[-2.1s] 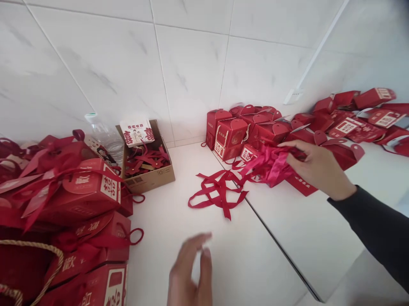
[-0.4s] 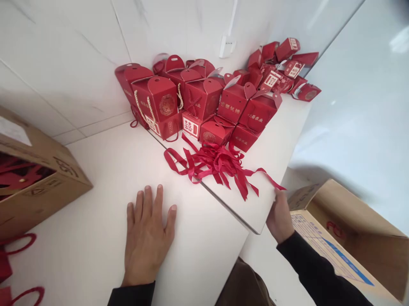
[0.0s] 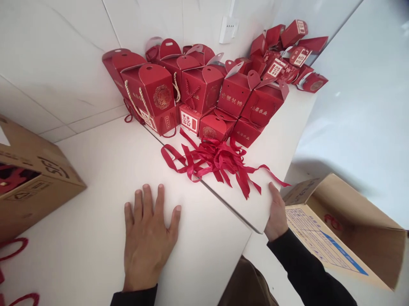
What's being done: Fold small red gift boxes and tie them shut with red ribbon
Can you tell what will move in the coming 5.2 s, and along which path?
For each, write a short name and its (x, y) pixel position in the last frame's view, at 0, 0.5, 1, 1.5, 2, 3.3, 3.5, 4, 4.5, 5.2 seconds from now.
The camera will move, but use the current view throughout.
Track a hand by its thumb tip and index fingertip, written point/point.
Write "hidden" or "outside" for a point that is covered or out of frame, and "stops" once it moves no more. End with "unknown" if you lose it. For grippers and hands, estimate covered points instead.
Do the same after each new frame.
bunch of red ribbons: (222, 162) (222, 162) (222, 162) (222, 162) (222, 162) (185, 161) (144, 146) (130, 172) (131, 190) (133, 182)
white table: (272, 144) (274, 141) (288, 128) (284, 143) stops
left hand: (176, 207)/(159, 186) (176, 207)/(160, 186) (172, 208)/(158, 187) (154, 212)/(151, 196) (149, 214)/(150, 200) (128, 224)/(131, 206) (114, 231)/(110, 213) (125, 231)/(118, 211) (134, 230)/(125, 206) (115, 240)/(120, 235)
right hand: (267, 181)/(250, 179) (266, 181)/(249, 179) (265, 182)/(255, 179) (274, 177)/(277, 169) (243, 145)/(244, 136) (178, 139)/(179, 135) (109, 110)/(115, 100) (90, 159)/(91, 145) (119, 207)/(113, 198) unknown

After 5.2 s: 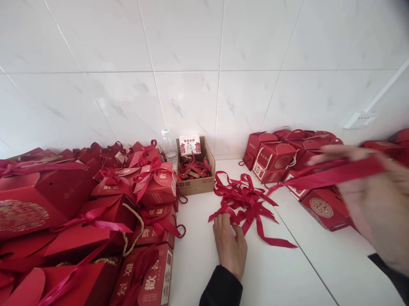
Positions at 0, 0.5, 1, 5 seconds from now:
left hand: (229, 226)/(236, 225) (232, 227)/(241, 227) (242, 213)/(242, 208) unknown

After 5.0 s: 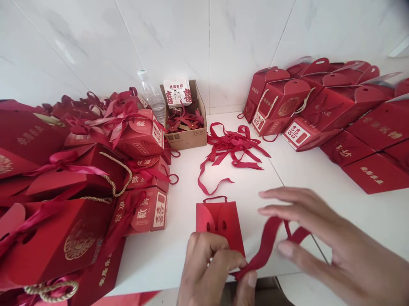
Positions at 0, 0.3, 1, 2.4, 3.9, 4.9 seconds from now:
single red satin ribbon: (268, 238) (249, 251) (268, 233) (257, 225) (226, 226) (218, 244)
small red gift box: (219, 228) (219, 228) (222, 230) (222, 229) (217, 234) (250, 227)
right hand: (277, 249)/(259, 223) (249, 246)/(248, 253) (243, 229)/(249, 244) (243, 220)/(234, 222) (207, 221)/(207, 230) (254, 227)/(251, 196)

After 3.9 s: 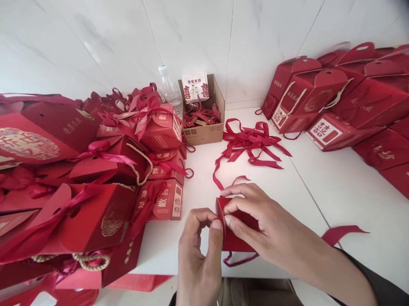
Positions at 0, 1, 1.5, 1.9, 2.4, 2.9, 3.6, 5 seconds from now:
single red satin ribbon: (246, 221) (235, 238) (237, 218) (273, 210) (275, 212) (278, 211) (283, 212) (244, 190)
small red gift box: (238, 228) (270, 225) (267, 217) (260, 211) (262, 212) (263, 213) (266, 214) (277, 217)
left hand: (217, 217)/(219, 221) (169, 242)/(164, 262) unknown
right hand: (227, 214)/(227, 223) (274, 225)/(271, 194) (292, 213)/(293, 221) (294, 217)/(289, 220) (293, 215)/(289, 219) (294, 213)/(293, 222) (307, 210)/(306, 227) (293, 167)/(255, 144)

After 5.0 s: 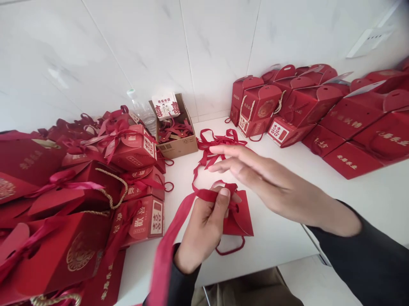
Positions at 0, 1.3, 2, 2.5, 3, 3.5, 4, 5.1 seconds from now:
single red satin ribbon: (203, 196) (228, 212) (236, 208) (233, 213) (231, 215) (228, 216) (228, 215) (220, 171)
small red gift box: (235, 214) (235, 217) (232, 214) (234, 215) (233, 216) (232, 216) (231, 218) (230, 222)
left hand: (230, 188)/(231, 206) (232, 211)/(235, 200) (230, 225)/(221, 191) (228, 220)/(223, 195) (229, 222)/(223, 198) (225, 223)/(221, 200) (201, 217)/(208, 199) (213, 165)/(224, 159)
right hand: (229, 172)/(205, 156) (241, 183)/(244, 192) (264, 190)/(269, 200) (269, 183)/(272, 188) (243, 205)/(246, 214) (251, 200)/(250, 206) (253, 204)/(254, 211) (235, 197)/(224, 169)

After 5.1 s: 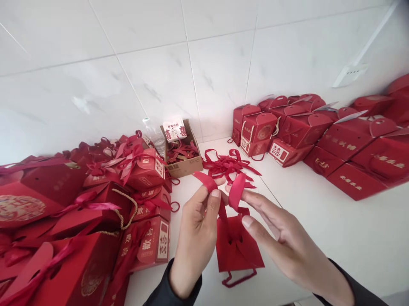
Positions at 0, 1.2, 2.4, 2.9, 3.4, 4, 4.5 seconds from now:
single red satin ribbon: (227, 194) (234, 241) (231, 226) (233, 235) (233, 239) stops
small red gift box: (238, 244) (239, 249) (241, 253) (239, 252) (240, 249) stops
left hand: (221, 188)/(230, 182) (203, 239)/(209, 228) (217, 227)/(221, 215) (218, 228)/(225, 221) (214, 222)/(215, 226) (217, 222)/(223, 239) (213, 221)/(221, 237)
right hand: (242, 219)/(231, 191) (255, 213)/(254, 218) (237, 219)/(239, 198) (245, 231)/(234, 216) (250, 224)/(241, 224) (253, 223)/(244, 226) (253, 223)/(250, 222)

